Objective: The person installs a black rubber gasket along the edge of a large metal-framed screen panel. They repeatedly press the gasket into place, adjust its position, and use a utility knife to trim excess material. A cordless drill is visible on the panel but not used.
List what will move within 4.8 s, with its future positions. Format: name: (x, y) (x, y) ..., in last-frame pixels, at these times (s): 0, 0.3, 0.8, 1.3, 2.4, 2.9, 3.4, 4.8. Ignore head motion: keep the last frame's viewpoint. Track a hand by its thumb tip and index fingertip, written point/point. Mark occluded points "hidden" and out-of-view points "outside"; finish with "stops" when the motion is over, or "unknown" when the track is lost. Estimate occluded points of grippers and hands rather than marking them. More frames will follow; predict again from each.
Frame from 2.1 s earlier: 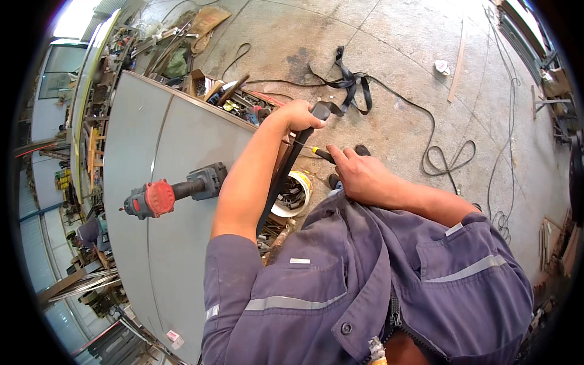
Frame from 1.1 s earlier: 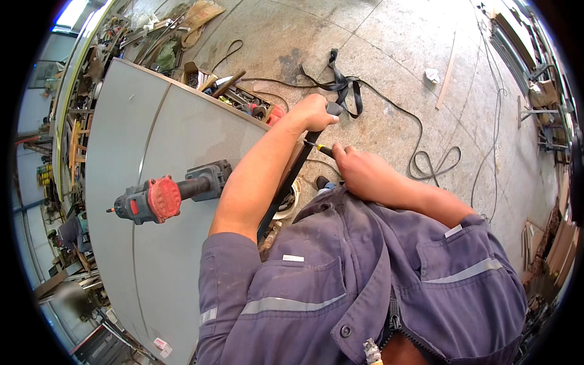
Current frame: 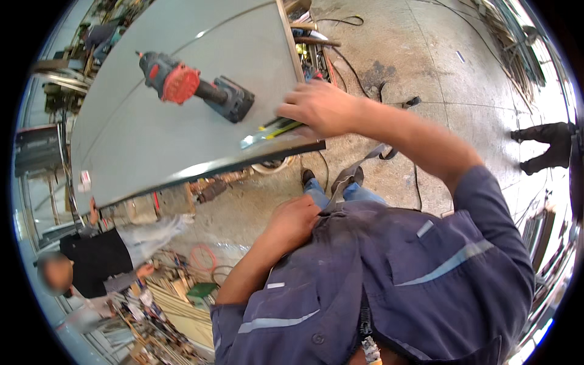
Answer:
black rubber gasket strip: (351, 171) (354, 182) (315, 229) (449, 155) (452, 130) (378, 152) (388, 167) (429, 115)
yellow and black screwdriver: (278, 130) (258, 128) (262, 124) stops
yellow and black utility knife: (268, 128) (251, 121) (261, 116) stops
left hand: (317, 219)/(315, 217) (306, 245)/(311, 237) unknown
right hand: (300, 131)/(286, 113) (278, 130)/(262, 107) (403, 188)/(398, 176) unknown

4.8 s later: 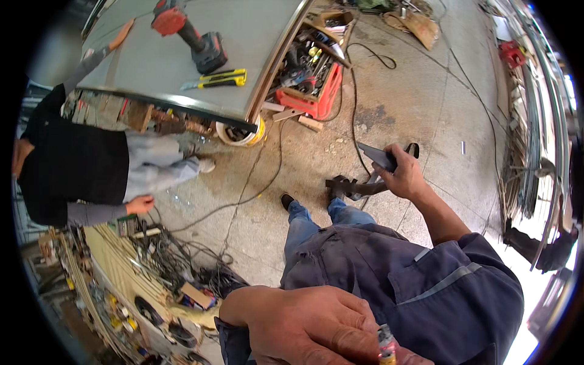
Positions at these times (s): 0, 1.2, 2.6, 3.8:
black rubber gasket strip: (379, 160) (348, 195) (192, 187) (154, 137)
yellow and black screwdriver: (219, 84) (219, 84) (219, 83) (146, 123)
left hand: outside (317, 209)/(313, 193) (178, 180)/(195, 182) (149, 131)/(155, 138)
right hand: (376, 168)/(387, 154) (363, 203)/(367, 198) (241, 85)/(236, 65) (157, 130)/(156, 118)

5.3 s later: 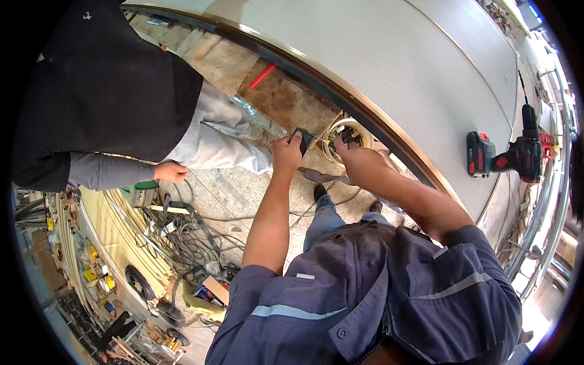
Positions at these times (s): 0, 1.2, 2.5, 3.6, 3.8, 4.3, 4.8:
black rubber gasket strip: (304, 143) (308, 171) (469, 254) (502, 257) (491, 259) (495, 281) (498, 283)
yellow and black screwdriver: (328, 144) (388, 192) (478, 192) stops
yellow and black utility knife: hidden (383, 197) (484, 202) stops
left hand: (298, 132)/(299, 143) (289, 135)/(294, 145) (502, 249)/(495, 249) (518, 225)/(520, 224) (513, 241)/(515, 239) (493, 262)/(493, 263) (488, 262)/(487, 263)
right hand: (352, 164)/(341, 139) (388, 205)/(389, 192) (442, 262)/(440, 250) (496, 253)/(496, 255) (482, 254)/(483, 252) unknown

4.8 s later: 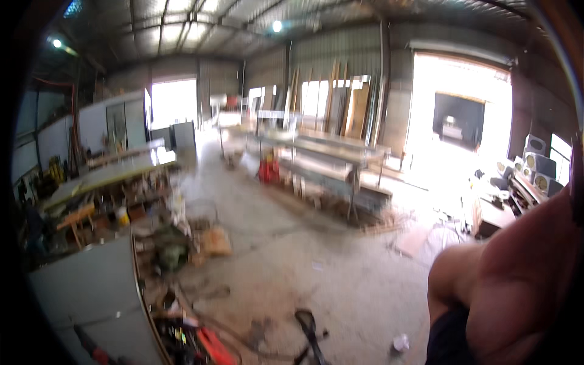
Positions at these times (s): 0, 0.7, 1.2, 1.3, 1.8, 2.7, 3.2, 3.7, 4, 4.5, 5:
black rubber gasket strip: (310, 336) (296, 334) (286, 332) (289, 329) (282, 324) (290, 332) (286, 323) (264, 330) (249, 333) outside outside
left hand: outside outside outside outside outside/(209, 362) outside outside outside outside outside outside
right hand: (465, 184)/(484, 171) (414, 230)/(428, 219) (408, 165)/(425, 144) (374, 172)/(389, 144) outside outside outside outside outside outside outside

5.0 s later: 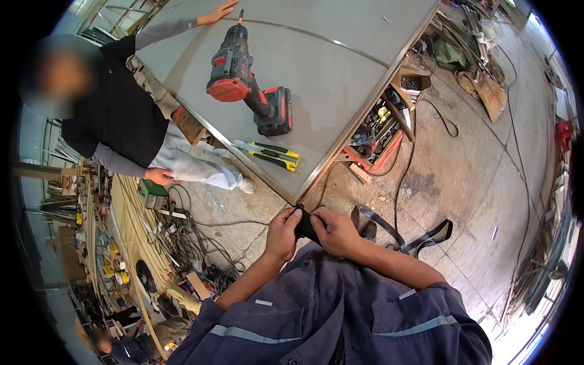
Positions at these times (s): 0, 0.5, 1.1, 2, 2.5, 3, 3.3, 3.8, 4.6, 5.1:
black rubber gasket strip: (307, 226) (304, 224) (303, 223) (300, 222) (299, 221) (298, 221) (296, 221) (293, 222) (349, 222) (349, 222)
left hand: (297, 212)/(303, 211) (295, 211)/(301, 212) (293, 208)/(300, 211) (291, 208)/(298, 210) (289, 207)/(296, 211) (289, 208)/(295, 211) (289, 207)/(294, 212) (287, 207)/(292, 211) (281, 206)/(287, 210) (280, 204)/(285, 207)
right hand: (313, 220)/(317, 220) (310, 219)/(313, 219) (311, 219)/(314, 219) (308, 218)/(310, 218) (307, 219)/(308, 217) (305, 217)/(308, 217) (302, 215)/(306, 216) (299, 212)/(304, 216) (294, 213)/(300, 216) (294, 213)/(298, 216)

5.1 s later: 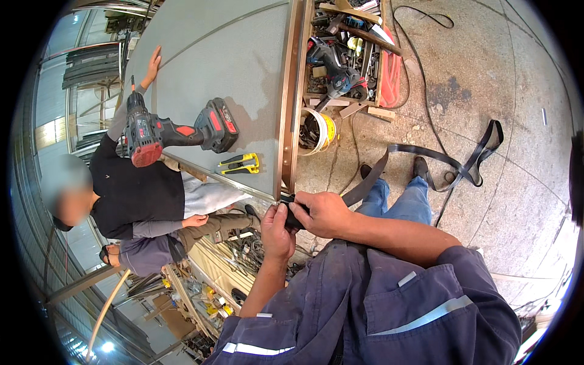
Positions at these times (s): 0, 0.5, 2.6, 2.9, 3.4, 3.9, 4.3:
black rubber gasket strip: (363, 187) (359, 189) (318, 210) (305, 202) (349, 186) (397, 178) (419, 180)
left hand: (280, 204)/(287, 205) (279, 211)/(283, 206) (286, 198)/(290, 195) (283, 192)/(292, 196) (282, 171)/(289, 171) (277, 173)/(284, 172) (308, 195)/(314, 191)
right hand: (293, 208)/(302, 207) (291, 207)/(301, 206) (305, 218)/(306, 207) (314, 210)/(312, 203) (405, 200)/(393, 188) (495, 187)/(490, 177) (525, 195)/(524, 194)

